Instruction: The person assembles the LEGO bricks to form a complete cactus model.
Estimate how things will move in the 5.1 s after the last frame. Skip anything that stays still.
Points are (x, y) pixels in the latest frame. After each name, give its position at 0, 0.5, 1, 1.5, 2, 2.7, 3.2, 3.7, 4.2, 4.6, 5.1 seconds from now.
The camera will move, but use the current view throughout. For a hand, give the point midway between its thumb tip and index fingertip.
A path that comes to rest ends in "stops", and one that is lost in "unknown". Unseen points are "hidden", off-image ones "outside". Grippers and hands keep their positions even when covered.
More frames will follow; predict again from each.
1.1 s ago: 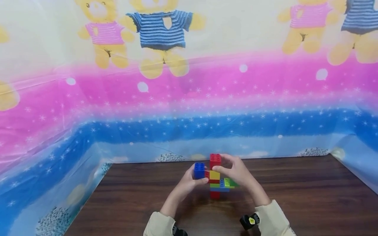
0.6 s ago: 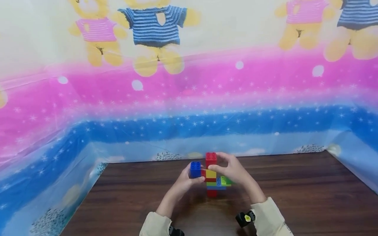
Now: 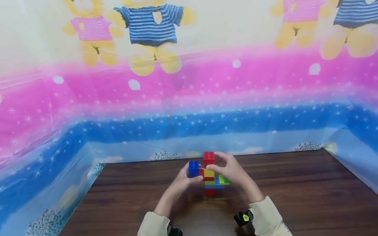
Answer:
multicolored LEGO cactus model: (210, 178) (209, 178) (208, 178) (209, 178) (212, 176) (215, 177) (216, 177) (215, 177) (209, 173) (202, 168) (204, 169)
left hand: (197, 166) (198, 167) (196, 166) (197, 168) (197, 164) (200, 163) (201, 163) (200, 164) (195, 161) (187, 159) (187, 158)
right hand: (203, 158) (203, 158) (202, 164) (202, 164) (207, 160) (210, 159) (210, 161) (209, 160) (210, 157) (211, 161) (210, 164)

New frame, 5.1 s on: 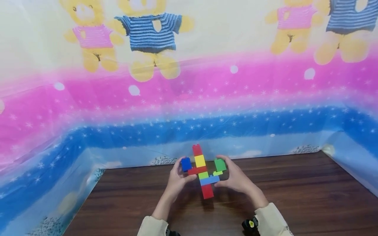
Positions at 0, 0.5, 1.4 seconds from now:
multicolored LEGO cactus model: (203, 172) (206, 179) (210, 184)
left hand: (187, 162) (189, 168) (192, 173)
right hand: (210, 167) (214, 174) (217, 180)

